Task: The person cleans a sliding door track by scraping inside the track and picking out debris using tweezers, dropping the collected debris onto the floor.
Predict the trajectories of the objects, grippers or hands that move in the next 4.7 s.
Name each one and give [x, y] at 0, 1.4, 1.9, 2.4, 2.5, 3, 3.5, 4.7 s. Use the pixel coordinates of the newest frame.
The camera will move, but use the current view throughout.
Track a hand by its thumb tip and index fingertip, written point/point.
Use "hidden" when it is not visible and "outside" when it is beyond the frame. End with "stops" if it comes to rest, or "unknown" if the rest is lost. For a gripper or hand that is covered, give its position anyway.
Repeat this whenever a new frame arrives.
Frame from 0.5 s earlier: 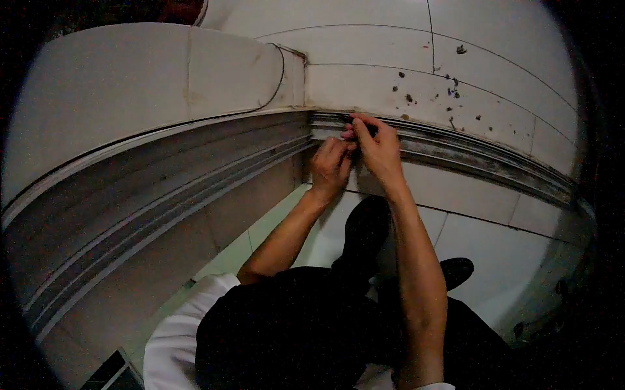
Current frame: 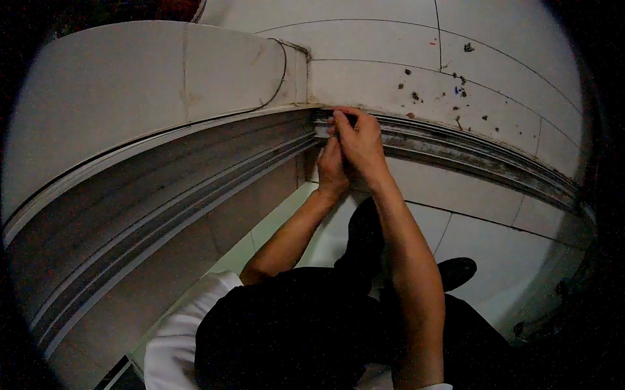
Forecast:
black tweezers: [350, 118] [409, 127] [437, 127] [376, 128] [379, 129] [356, 120] [347, 118] [424, 122]
small dark bit of debris: hidden [384, 107] [384, 79] stops
left hand: [354, 152]/[349, 134] [386, 114]/[392, 109] [394, 114]/[382, 106] [348, 148]/[346, 138] [349, 145]/[347, 136] [344, 148]/[344, 141] [342, 147]/[341, 139] [399, 101]/[405, 103]
right hand: [336, 113]/[333, 112] [428, 134]/[411, 123] [454, 138]/[440, 125] [373, 126]/[368, 119] [373, 123]/[370, 117] [344, 113]/[341, 113] [334, 112]/[333, 111] [441, 131]/[427, 119]

